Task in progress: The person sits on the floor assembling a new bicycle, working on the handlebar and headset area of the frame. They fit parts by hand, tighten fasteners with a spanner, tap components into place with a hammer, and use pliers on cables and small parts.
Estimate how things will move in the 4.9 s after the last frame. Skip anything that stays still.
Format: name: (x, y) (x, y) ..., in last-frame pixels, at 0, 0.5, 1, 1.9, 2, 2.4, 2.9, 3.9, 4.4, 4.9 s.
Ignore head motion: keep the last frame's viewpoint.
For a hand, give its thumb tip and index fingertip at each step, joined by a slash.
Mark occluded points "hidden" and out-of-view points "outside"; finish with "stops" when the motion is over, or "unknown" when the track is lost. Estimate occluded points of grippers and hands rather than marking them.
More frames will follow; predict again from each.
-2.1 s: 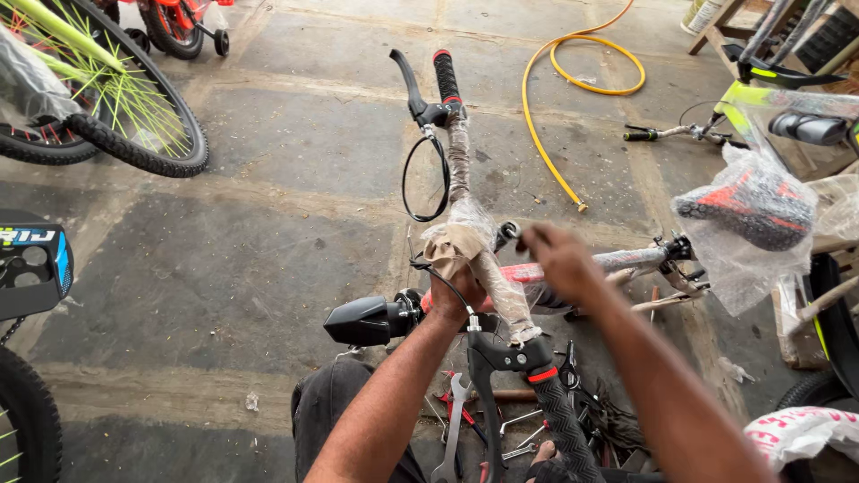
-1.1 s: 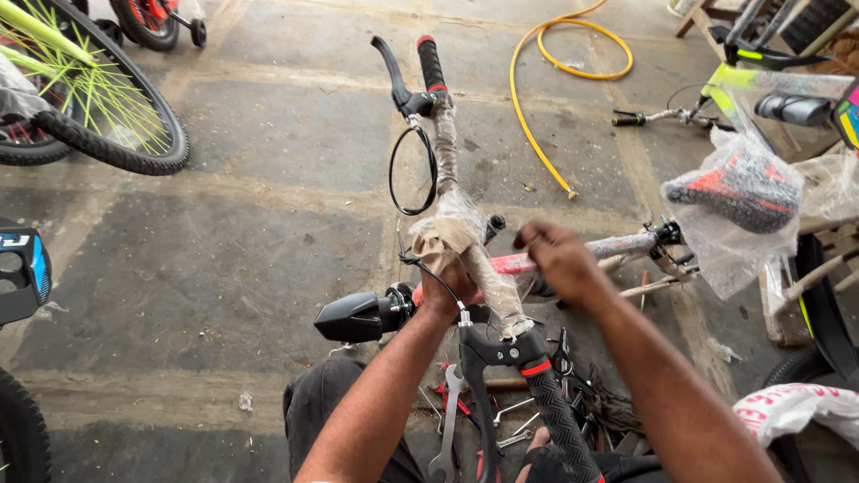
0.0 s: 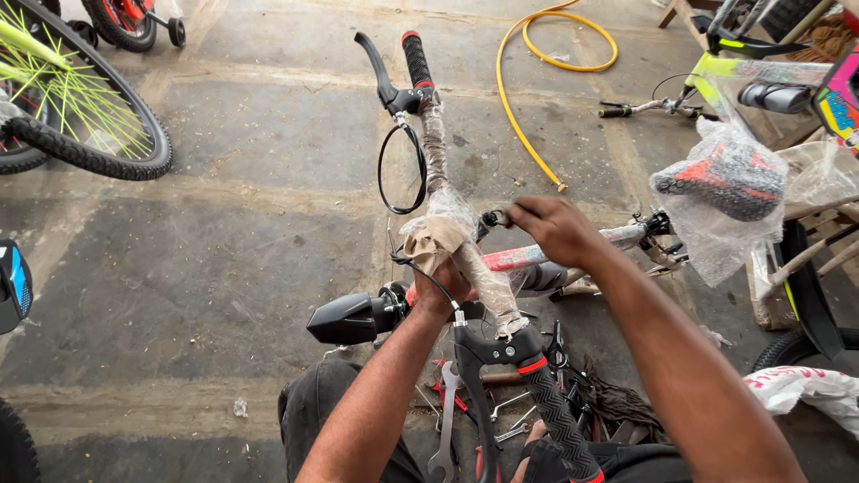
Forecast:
small steel spanner: (507, 216) (507, 217) (504, 212) (515, 217) (512, 216) (502, 210) (510, 202) (497, 206) (491, 217) (492, 205)
right hand: (511, 211)/(511, 220) (511, 208)/(511, 214) (508, 203)/(510, 209) (522, 229)/(524, 232) (520, 219)/(516, 216) (502, 217)/(501, 199) (513, 192)/(511, 198) (499, 199)/(498, 202) (485, 216)/(500, 220) (488, 197)/(495, 207)

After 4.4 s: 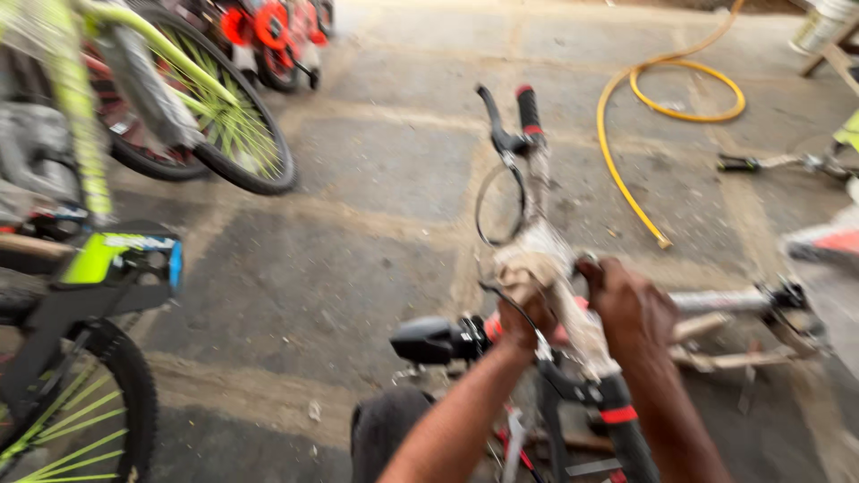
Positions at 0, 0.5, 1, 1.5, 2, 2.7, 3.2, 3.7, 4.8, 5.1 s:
small steel spanner: (588, 266) (590, 254) (591, 267) (596, 258) (600, 270) (596, 255) (597, 268) (752, 327) hidden hidden
left hand: (550, 287)/(545, 270) (556, 291)/(548, 270) (558, 308)/(550, 276) (559, 296)/(554, 273) (561, 303)/(556, 278) (555, 299)/(550, 274) (565, 300)/(556, 282) (551, 324)/(535, 297) (506, 378)/(530, 387) (497, 411)/(490, 409)
right hand: (582, 265)/(598, 271) (587, 245)/(593, 256) (584, 268)/(607, 280) (600, 249)/(597, 258) (588, 269)/(601, 259) (593, 247)/(605, 260) (593, 274)/(605, 264) (691, 340)/(692, 351) (557, 457)/(566, 454) (534, 469)/(540, 450)

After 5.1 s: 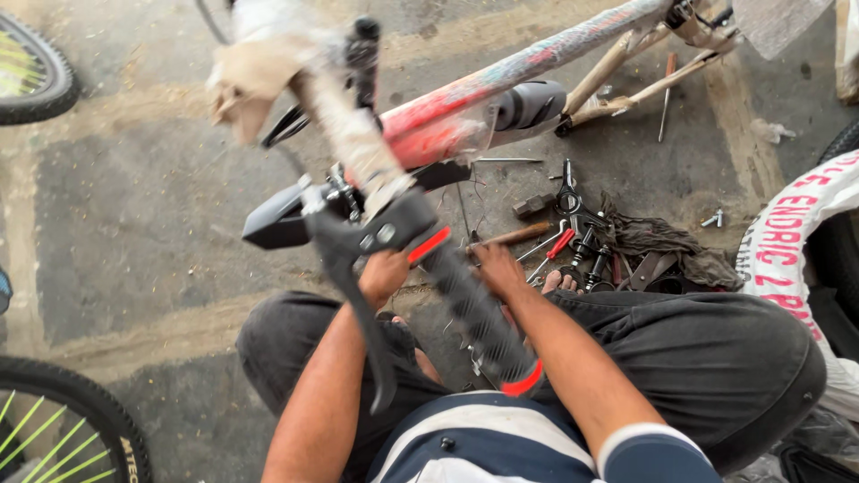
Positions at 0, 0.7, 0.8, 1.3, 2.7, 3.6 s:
dirty grey rag: (658, 244) (658, 244) (658, 244) (666, 247) hidden (643, 178)
left hand: (412, 244)/(410, 242) (451, 250)/(440, 234) (449, 254)/(438, 237) (436, 265)/(443, 261) (550, 201)/(620, 188) (509, 204)/(589, 183)
right hand: (468, 275)/(471, 256) (721, 215)/(750, 212) (815, 249)/(841, 247) (680, 285)/(691, 265) (590, 207)/(582, 203) (633, 189)/(623, 173)

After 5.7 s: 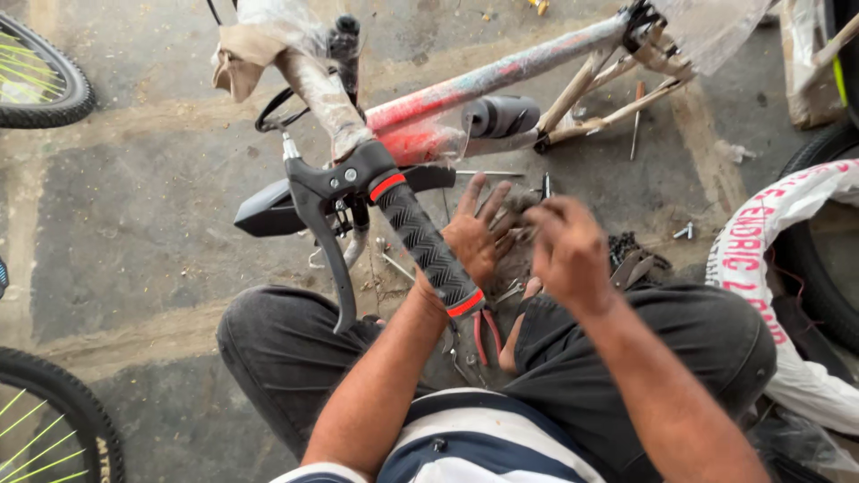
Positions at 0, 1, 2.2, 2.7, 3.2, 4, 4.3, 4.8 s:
red bicycle frame with wrapped handlebar: (409, 114) (409, 114) (409, 114) (409, 114) (409, 114) (419, 116) (435, 126) (442, 122)
dirty grey rag: (521, 208) (511, 225) (547, 221) (536, 234) hidden hidden hidden hidden
left hand: (506, 254)/(525, 225) (457, 222)/(508, 191) (453, 228)/(550, 214) (483, 254)/(554, 232) (521, 269)/(514, 237) (243, 117)/(231, 96) (285, 111)/(262, 67) (224, 65)/(217, 71)
right hand: (528, 238)/(515, 221) (518, 255)/(508, 229) (552, 210)/(549, 197) (557, 223)/(556, 214) (544, 238)/(543, 209) (536, 243)/(545, 172) (574, 260)/(583, 198) (570, 250)/(580, 192)

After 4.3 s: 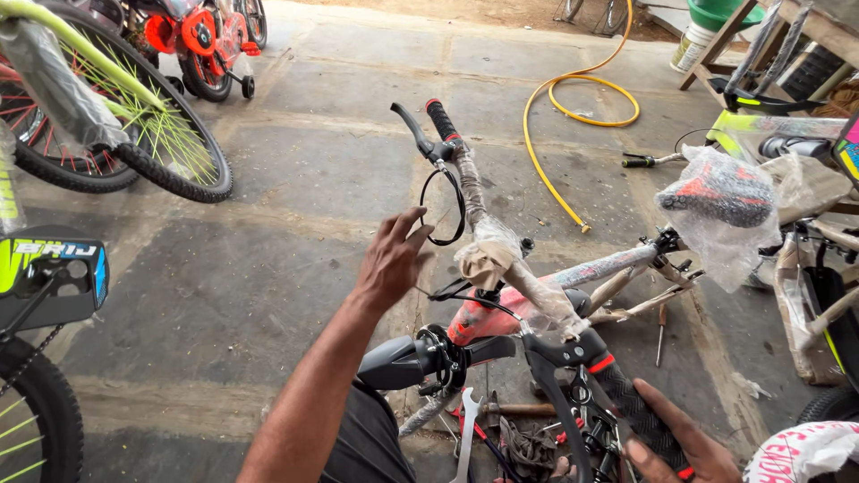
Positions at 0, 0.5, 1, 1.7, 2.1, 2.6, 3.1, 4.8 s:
red bicycle frame with wrapped handlebar: (517, 298) (520, 297) (528, 307) (538, 305) (519, 302) (518, 299) (517, 295) (507, 325)
left hand: (431, 258)/(430, 228) (418, 223)/(413, 225) (397, 236)/(428, 226) (424, 334)/(417, 318) (444, 291)/(425, 232) (423, 233)/(427, 212) (428, 213)/(427, 196) unknown
right hand: (637, 446)/(647, 391) (628, 437)/(641, 385) (620, 459)/(622, 398) (625, 463)/(625, 396) (629, 457)/(639, 396) (631, 442)/(644, 389) (635, 424)/(634, 380) (700, 432)/(676, 405)

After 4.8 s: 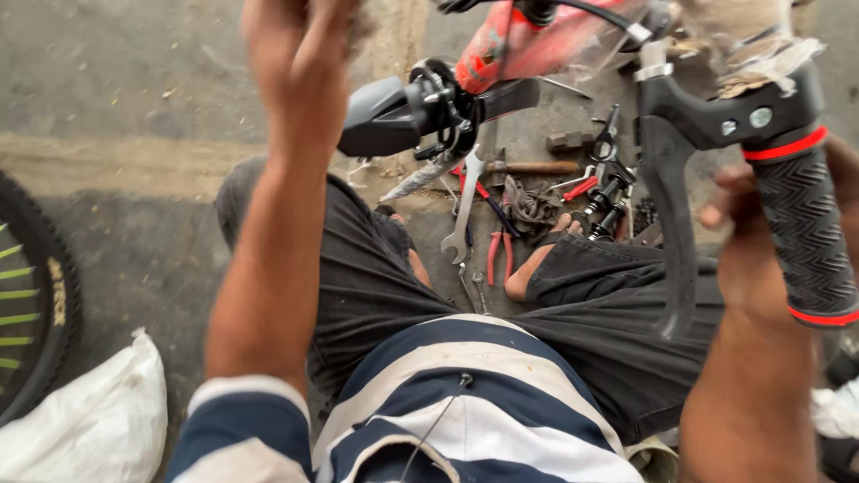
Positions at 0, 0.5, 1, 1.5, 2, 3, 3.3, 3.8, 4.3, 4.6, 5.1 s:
red bicycle frame with wrapped handlebar: (564, 34) (543, 31) stops
slim silver wrench: (570, 182) (570, 182) (570, 182) (570, 182) (570, 182) (570, 182) (570, 182) (570, 182) (550, 174) (516, 162) hidden
right hand: (804, 203)/(776, 166) (513, 195)/(527, 175) (481, 268)/(483, 268) (479, 297)/(482, 291) (472, 253)/(475, 247) (512, 206)/(528, 199) (517, 208)/(538, 207) (512, 211)/(540, 209) (517, 190)/(523, 187) (496, 189)/(499, 181) (461, 205)/(454, 188)

